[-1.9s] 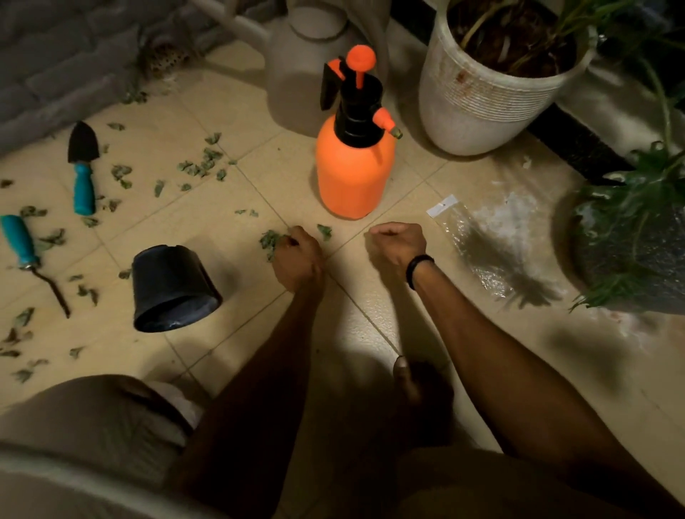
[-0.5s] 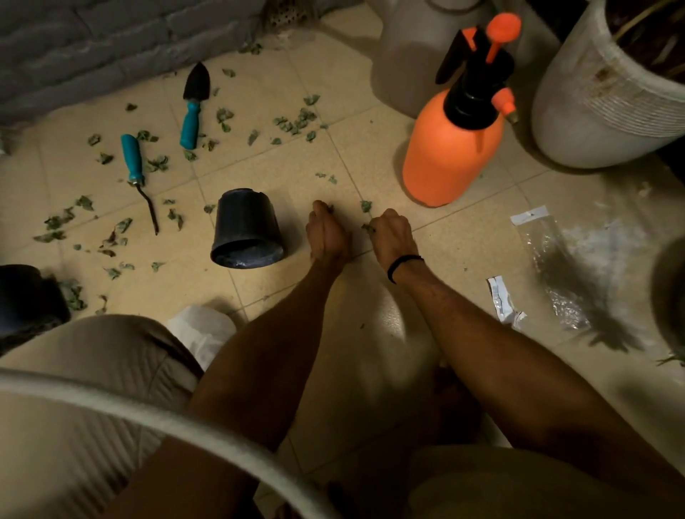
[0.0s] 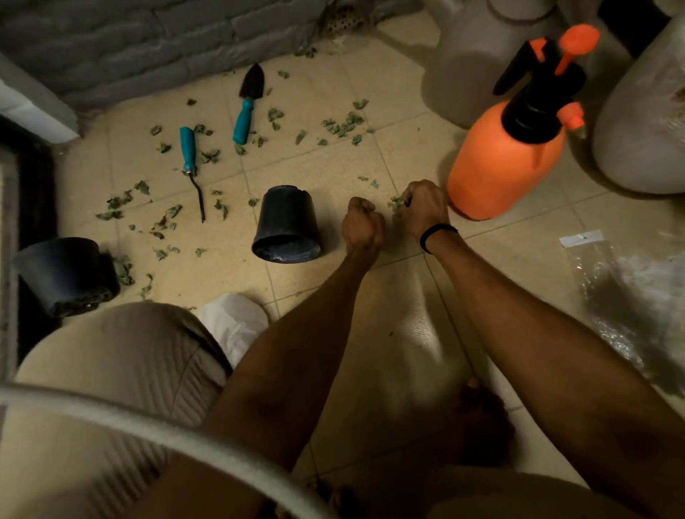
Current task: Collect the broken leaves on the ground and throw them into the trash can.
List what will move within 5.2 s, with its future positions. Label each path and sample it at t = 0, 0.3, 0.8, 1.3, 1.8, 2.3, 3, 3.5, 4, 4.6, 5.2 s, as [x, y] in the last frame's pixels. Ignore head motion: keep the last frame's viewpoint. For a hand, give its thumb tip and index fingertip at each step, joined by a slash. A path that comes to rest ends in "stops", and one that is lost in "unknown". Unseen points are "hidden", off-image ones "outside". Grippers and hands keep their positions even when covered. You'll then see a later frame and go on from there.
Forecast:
bunch of dried green leaf pieces: [369, 208] hidden hidden hidden [367, 196] hidden hidden hidden hidden hidden [331, 123]
bunch of dried green leaf pieces: [397, 202] [388, 214] [404, 218] [399, 218] hidden hidden hidden hidden hidden [356, 132] [352, 123]
left hand: [373, 216]/[375, 210] [362, 198]/[368, 213] [370, 208]/[375, 215] [371, 195]/[378, 211] [359, 192]/[360, 188] [374, 201]/[371, 196] [378, 181]/[375, 181] [365, 143]/[355, 131] [294, 70]/[301, 80] [308, 115]/[314, 118] [334, 115]/[321, 115]
right hand: [412, 208]/[409, 207] [401, 208]/[397, 209] [408, 221]/[408, 215] [409, 219]/[401, 225] [410, 200]/[400, 198] [407, 200]/[400, 200] [411, 201]/[400, 198] [400, 157]/[395, 157] [362, 43]/[360, 30] [368, 127]/[367, 131] [356, 135]/[357, 137]

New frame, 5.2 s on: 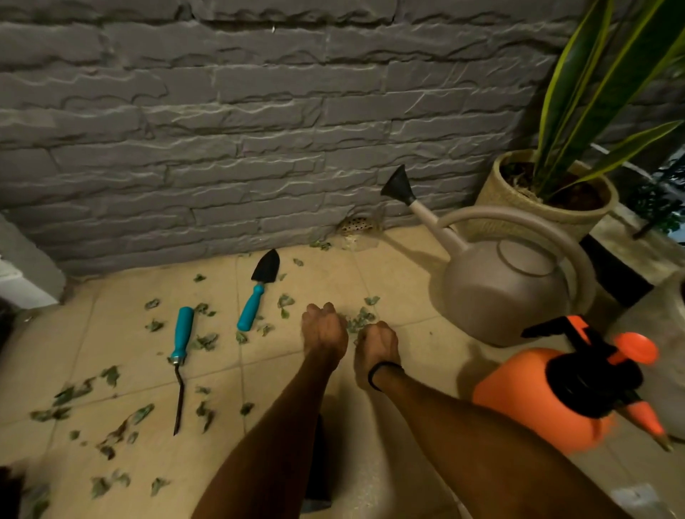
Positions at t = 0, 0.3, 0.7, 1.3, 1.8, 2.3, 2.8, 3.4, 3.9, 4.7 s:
bunch of dried green leaf pieces: [340, 321] [346, 324] [346, 320] [346, 314] [351, 319] [321, 320] [308, 326] hidden hidden [324, 324]
bunch of dried green leaf pieces: [363, 326] [369, 323] [376, 315] [367, 319] [374, 317] [365, 305] [360, 307] [379, 315] [375, 324] [391, 325]
left hand: [344, 315]/[330, 311] [348, 326]/[339, 314] [340, 318]/[334, 311] [363, 331]/[358, 306] [351, 319]/[349, 319] [326, 317]/[326, 319] [297, 302]/[292, 315] [317, 330]/[310, 319] [312, 321]/[309, 310] [327, 323]/[318, 321]
right hand: [365, 336]/[364, 336] [382, 328]/[379, 320] [383, 320]/[385, 310] [374, 327]/[372, 321] [384, 315]/[377, 309] [373, 310]/[366, 305] [361, 308]/[357, 310] [387, 305]/[388, 297] [361, 326]/[370, 323] [382, 325]/[381, 328]

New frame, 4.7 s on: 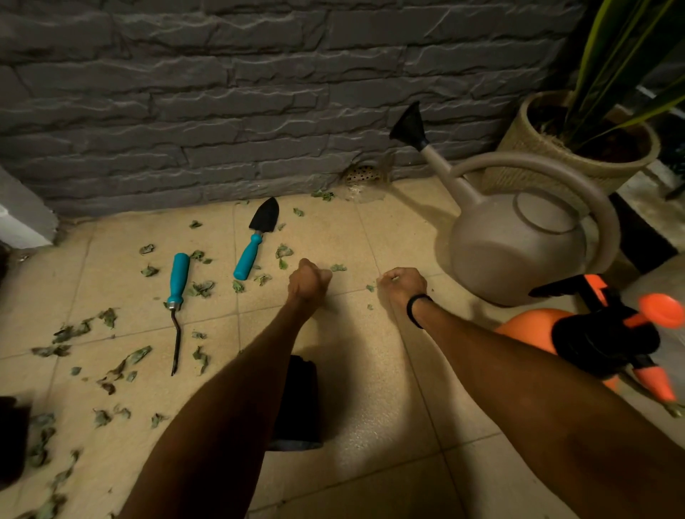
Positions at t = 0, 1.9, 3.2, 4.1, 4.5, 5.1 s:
bunch of dried green leaf pieces: [322, 276] [297, 275] [296, 280] [275, 267] [266, 262] hidden
bunch of dried green leaf pieces: [392, 279] [377, 281] [348, 311] [357, 286] [346, 283] [284, 250]
left hand: [326, 275]/[317, 272] [285, 256]/[283, 261] [298, 255]/[297, 274] [304, 272]/[296, 271] [268, 259]/[267, 258] [245, 223]/[241, 241]
right hand: [383, 280]/[381, 283] [362, 286]/[365, 285] [339, 290]/[352, 305] [350, 277]/[346, 275] [342, 270]/[334, 271] [271, 249]/[290, 238]

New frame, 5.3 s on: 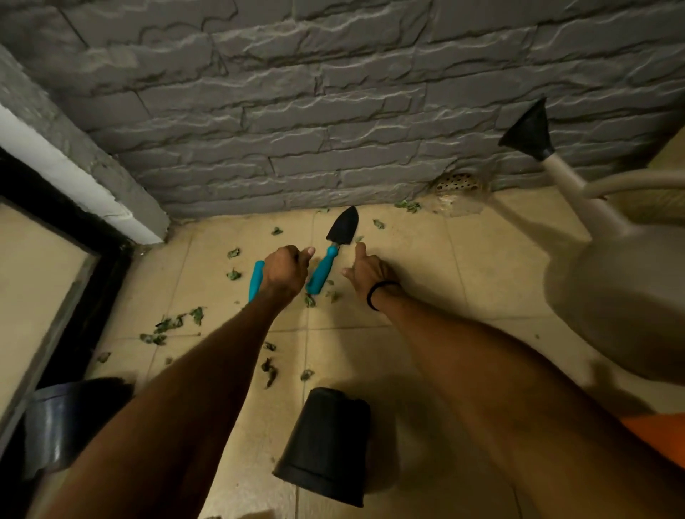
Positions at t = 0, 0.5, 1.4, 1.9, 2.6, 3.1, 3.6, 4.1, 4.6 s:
bunch of dried green leaf pieces: hidden hidden hidden hidden hidden [348, 211] [331, 206] [303, 209] hidden
bunch of dried green leaf pieces: [366, 268] [387, 271] [405, 227] [413, 207] [420, 215] [426, 221] [420, 225] [372, 230] hidden
left hand: [309, 246]/[304, 265] [342, 267]/[331, 271] [369, 252]/[371, 242] [380, 212]/[368, 215] [384, 220]/[383, 219] [343, 190]/[349, 202] [345, 206]/[345, 209] [305, 202]/[306, 210] [327, 216]/[320, 212]
right hand: [348, 268]/[360, 250] [387, 264]/[385, 267] [416, 229]/[416, 225] [415, 206]/[422, 211] [420, 205]/[425, 216] [418, 218]/[419, 224] [409, 221]/[405, 227] [368, 228]/[373, 231] [369, 239]/[366, 235]

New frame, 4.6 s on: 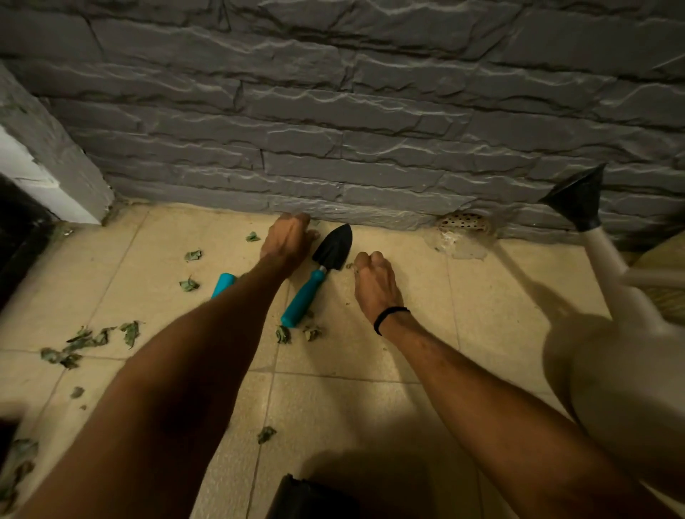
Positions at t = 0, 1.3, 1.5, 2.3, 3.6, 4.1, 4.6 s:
bunch of dried green leaf pieces: hidden [367, 266] [364, 266] [365, 277] [323, 330] [330, 325] [333, 315]
left hand: [316, 231]/[308, 224] [226, 207]/[230, 212] [275, 223]/[268, 225] [289, 227]/[285, 229] [268, 339]/[258, 303] [283, 336]/[275, 309] [271, 312]/[258, 297]
right hand: [362, 268]/[359, 262] [364, 263]/[365, 264] [363, 264]/[366, 263] [361, 273]/[347, 256] [317, 332]/[324, 334] [325, 327]/[332, 318] [334, 312]/[330, 324]

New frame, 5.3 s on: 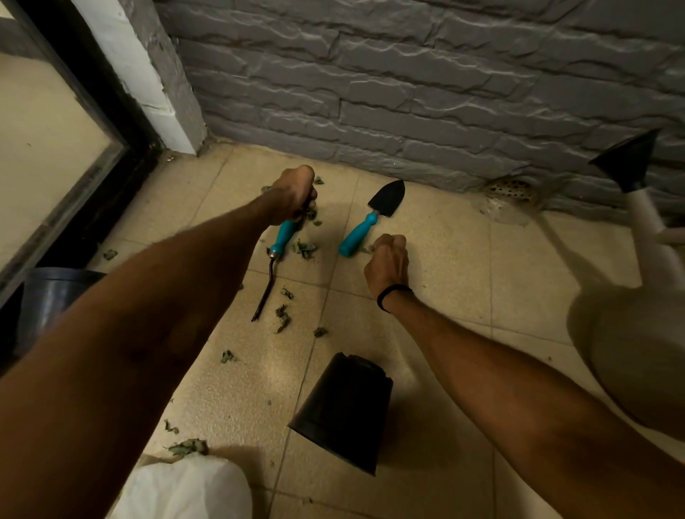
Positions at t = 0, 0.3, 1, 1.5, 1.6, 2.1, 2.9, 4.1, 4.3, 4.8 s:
bunch of dried green leaf pieces: [308, 203] [309, 205] [307, 206] [309, 204] [308, 205] [307, 209] [297, 196] [319, 182] [322, 180] [302, 174]
bunch of dried green leaf pieces: [371, 249] [368, 252] [369, 254] [383, 249] [382, 248] [357, 260] [388, 239] [382, 266] [367, 271] [355, 250]
left hand: [309, 178]/[317, 193] [313, 179]/[318, 192] [308, 184]/[314, 200] [311, 181]/[315, 199] [310, 181]/[314, 198] [308, 188]/[310, 204] [293, 180]/[301, 186] [323, 166]/[318, 169] [320, 161]/[316, 168] [301, 164]/[306, 170]
right hand: [379, 258]/[381, 241] [367, 252]/[371, 244] [364, 250]/[365, 253] [376, 252]/[385, 249] [379, 251]/[380, 249] [349, 261]/[357, 260] [387, 226]/[381, 220] [361, 261]/[380, 272] [359, 266]/[374, 270] [347, 221]/[347, 233]

